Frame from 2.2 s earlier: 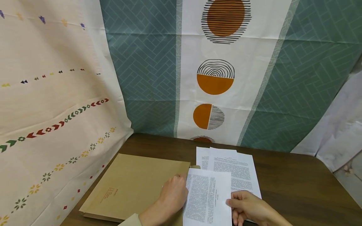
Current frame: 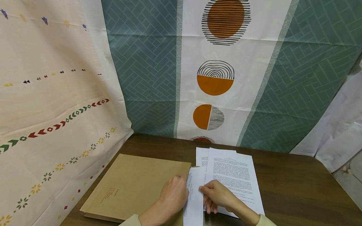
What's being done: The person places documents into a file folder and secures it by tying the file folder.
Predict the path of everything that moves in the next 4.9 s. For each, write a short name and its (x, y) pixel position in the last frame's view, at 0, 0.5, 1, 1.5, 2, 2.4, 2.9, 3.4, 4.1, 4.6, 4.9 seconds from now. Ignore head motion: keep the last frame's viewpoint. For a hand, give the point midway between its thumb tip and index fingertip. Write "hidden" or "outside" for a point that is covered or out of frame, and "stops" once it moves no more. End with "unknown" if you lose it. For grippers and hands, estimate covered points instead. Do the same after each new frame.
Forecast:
printed paper sheet: (195, 196) (193, 197) (192, 197) (191, 195) (190, 190) (189, 189) (190, 186) hidden hidden hidden hidden
right hand: (199, 197) (197, 199) (193, 200) (189, 199) (187, 198) (187, 199) (188, 197) (198, 190) (227, 170) (233, 160) (234, 159)

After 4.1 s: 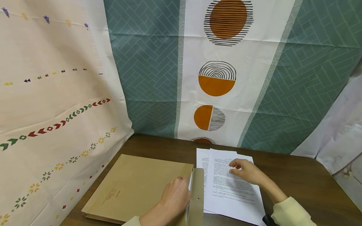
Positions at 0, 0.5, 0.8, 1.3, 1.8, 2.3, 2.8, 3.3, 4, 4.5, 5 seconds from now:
printed paper sheet: (234, 183) (234, 183) (234, 183) (235, 183) (235, 183) (236, 183) (238, 184) (240, 183) stops
printed paper sheet: (206, 173) (206, 173) (206, 173) (206, 173) (206, 173) (210, 174) (210, 178) (213, 179) (219, 176) stops
right hand: (228, 171) (234, 161) (235, 159) (234, 161) (235, 162) (236, 163) (238, 162) (239, 161) (241, 161) (243, 160) (246, 161)

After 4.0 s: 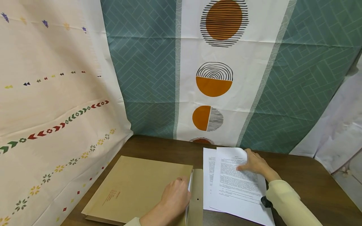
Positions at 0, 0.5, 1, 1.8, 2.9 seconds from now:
printed paper sheet: (239, 183) (240, 184) (240, 185) (238, 187) (248, 185)
right hand: (240, 161) (242, 160) (244, 161) (248, 162) (270, 169)

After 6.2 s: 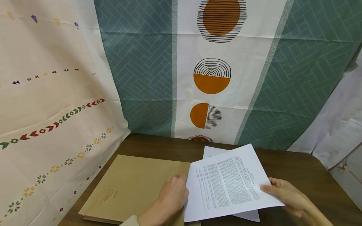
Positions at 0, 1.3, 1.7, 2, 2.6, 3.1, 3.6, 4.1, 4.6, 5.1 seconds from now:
printed paper sheet: (231, 183) hidden hidden (212, 197) (208, 197) (207, 196) (205, 198) (203, 197) (200, 196) (197, 196)

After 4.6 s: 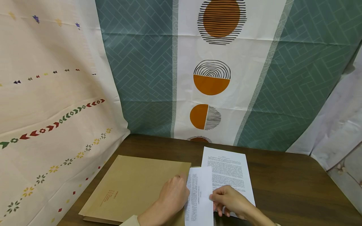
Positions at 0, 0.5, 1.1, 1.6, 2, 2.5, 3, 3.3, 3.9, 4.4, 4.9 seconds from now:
printed paper sheet: (200, 196) (196, 197) (194, 197) (192, 197) (191, 198) (189, 196) (188, 192) (188, 190) (188, 189) (188, 187) hidden
right hand: (211, 204) (204, 203) (199, 202) (194, 201) (192, 201) (188, 201) (186, 200) (184, 201) (185, 202) (189, 202) (207, 184)

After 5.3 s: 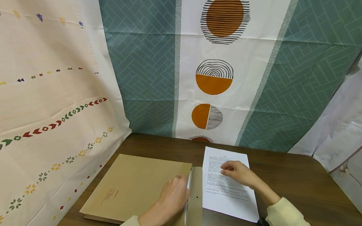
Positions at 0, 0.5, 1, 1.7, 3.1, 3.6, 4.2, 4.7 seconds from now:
printed paper sheet: (229, 180) (229, 180) (229, 180) (228, 181) (230, 186) (231, 185) (228, 173) (233, 164)
right hand: (220, 172) (229, 160) (233, 152) (228, 155) (233, 163) (242, 166) (245, 160) (254, 151)

